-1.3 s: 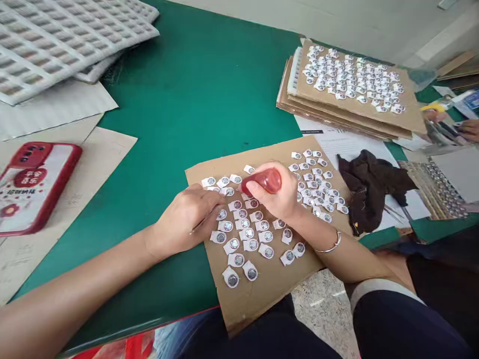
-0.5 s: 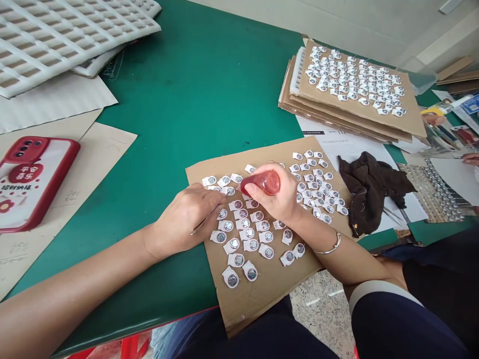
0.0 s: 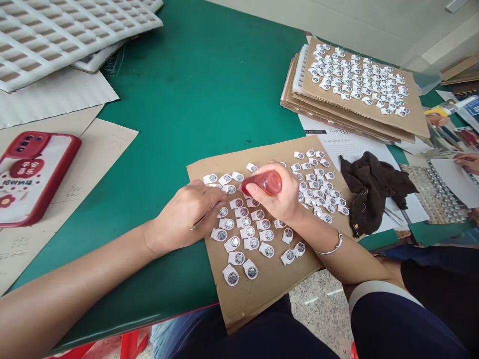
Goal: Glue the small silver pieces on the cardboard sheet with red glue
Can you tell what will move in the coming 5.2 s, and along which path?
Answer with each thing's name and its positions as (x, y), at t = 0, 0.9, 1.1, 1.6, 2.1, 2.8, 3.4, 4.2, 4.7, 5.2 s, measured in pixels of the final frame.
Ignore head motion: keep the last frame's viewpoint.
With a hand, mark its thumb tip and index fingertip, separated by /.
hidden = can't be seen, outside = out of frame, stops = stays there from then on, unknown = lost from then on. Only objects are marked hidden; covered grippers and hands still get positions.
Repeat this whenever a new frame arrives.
red glue squeeze bottle: (263, 183) (263, 182) (263, 182) (262, 184) (259, 186) (258, 185) (308, 130) (320, 125) (318, 140) (309, 146)
thin metal tweezers: (205, 216) (202, 209) (202, 208) (200, 204) (199, 200) (199, 199) (195, 176) (219, 197) (221, 197) (228, 207)
left hand: (221, 204)/(225, 207) (219, 201)/(225, 203) (218, 201)/(225, 202) (216, 200)/(225, 199) (216, 199)/(225, 196) (217, 198)/(224, 197) (221, 174)/(221, 174) (239, 194)/(241, 192) (237, 191)/(242, 189) (241, 196)/(249, 195)
right hand: (248, 187)/(258, 175) (249, 185)/(259, 174) (248, 186)/(259, 175) (247, 187)/(258, 176) (244, 189)/(254, 178) (243, 190)/(252, 179) (338, 105)/(307, 121) (360, 96)/(327, 118) (341, 121)/(318, 134) (327, 129)/(304, 135)

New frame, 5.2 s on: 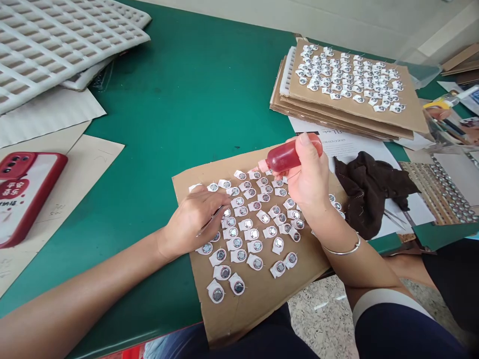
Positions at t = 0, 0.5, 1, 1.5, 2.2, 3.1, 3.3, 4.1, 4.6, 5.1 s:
red glue squeeze bottle: (288, 155) (265, 157) (253, 170) (250, 173) (250, 173) (253, 171) (253, 170) (256, 169) (269, 178) (267, 179)
thin metal tweezers: (210, 220) (221, 229) hidden hidden hidden hidden hidden hidden (211, 231) (211, 230)
left hand: (224, 208)/(232, 207) (225, 214)/(232, 218) (233, 216)/(231, 222) (233, 217)/(230, 222) (232, 217)/(231, 224) (233, 216)/(230, 223) (232, 216)/(231, 223) (225, 213)/(231, 219) (222, 212)/(232, 211) (223, 212)/(230, 214)
right hand: (303, 137)/(283, 143) (260, 145)/(265, 149) (235, 172)/(249, 166) (232, 176)/(246, 168) (233, 176)/(246, 168) (236, 172)/(249, 165) (236, 172)/(249, 165) (238, 171)/(253, 163) (256, 176)/(267, 171) (254, 176)/(264, 171)

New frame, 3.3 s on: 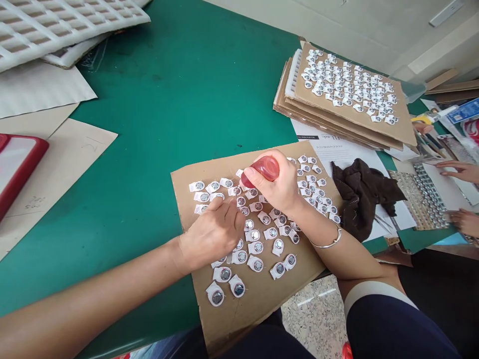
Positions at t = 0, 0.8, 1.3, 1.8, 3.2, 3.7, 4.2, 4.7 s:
red glue squeeze bottle: (262, 171) (266, 170) (277, 179) (274, 180) (273, 184) stops
thin metal tweezers: hidden hidden (214, 231) (214, 231) hidden (211, 214) (207, 211) (207, 208)
left hand: (236, 217)/(233, 224) (230, 213)/(234, 219) (227, 212)/(237, 212) (227, 212)/(234, 214) unknown
right hand: (245, 171)/(257, 165) (248, 170)/(262, 164) (265, 177)/(274, 173) (262, 177)/(271, 172) (260, 184)/(270, 177) stops

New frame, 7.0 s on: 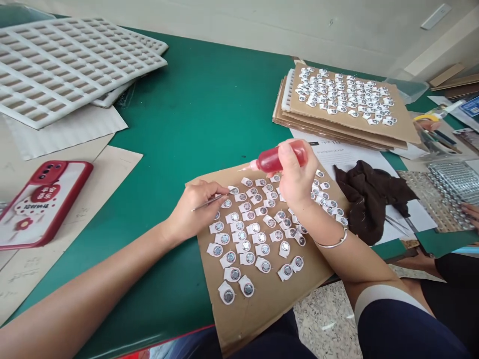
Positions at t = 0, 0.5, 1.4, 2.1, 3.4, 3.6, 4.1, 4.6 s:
red glue squeeze bottle: (278, 158) (275, 159) (253, 174) (253, 175) (255, 173) (256, 173) (254, 173) (269, 180)
left hand: (228, 198)/(230, 196) (225, 200)/(229, 198) (232, 213)/(232, 217) (232, 214)/(231, 218) (231, 210)/(230, 217) (232, 209)/(230, 218) (230, 209)/(230, 214) (226, 203)/(231, 205)
right hand: (281, 145)/(279, 147) (278, 147)/(275, 149) (239, 174)/(249, 169) (239, 174)/(249, 169) (241, 174)/(252, 167) (241, 174)/(253, 167) (237, 175)/(250, 167) (260, 178)/(267, 173)

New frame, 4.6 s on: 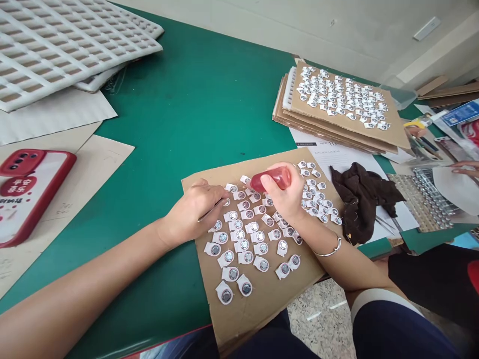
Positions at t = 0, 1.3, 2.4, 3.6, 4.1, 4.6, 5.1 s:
red glue squeeze bottle: (271, 179) (264, 186) (263, 187) (260, 188) (259, 187) (271, 177) (308, 157)
thin metal tweezers: (211, 207) (211, 208) (210, 205) (208, 201) (208, 199) (207, 198) (170, 180)
left hand: (225, 202)/(230, 204) (225, 201)/(231, 203) (223, 201)/(230, 200) (223, 198)/(228, 197) (222, 197)/(227, 198) (225, 197)/(228, 196) (199, 175)/(196, 174)
right hand: (262, 178)/(270, 172) (250, 189)/(260, 180) (250, 189)/(259, 180) (247, 189)/(256, 180) (246, 190)/(255, 181) (266, 175)/(270, 169) (330, 144)/(298, 151)

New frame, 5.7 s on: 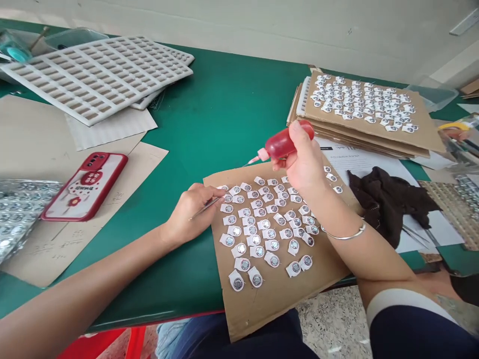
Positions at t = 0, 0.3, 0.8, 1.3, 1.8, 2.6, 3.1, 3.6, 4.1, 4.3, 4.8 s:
red glue squeeze bottle: (284, 143) (277, 148) (285, 143) (283, 146) (280, 148) (252, 170) stops
thin metal tweezers: (207, 207) (216, 212) (213, 212) (212, 216) (217, 214) hidden hidden hidden hidden hidden hidden
left hand: (223, 200)/(226, 195) (230, 202)/(236, 199) (226, 204)/(231, 201) (226, 204)/(233, 199) (228, 204)/(235, 200) (235, 209)/(233, 215) stops
right hand: (298, 127)/(276, 139) (287, 130)/(270, 138) (301, 124)/(278, 137) (296, 127)/(280, 140) (290, 130)/(274, 139) (240, 170)/(248, 165) (237, 174)/(245, 167) stops

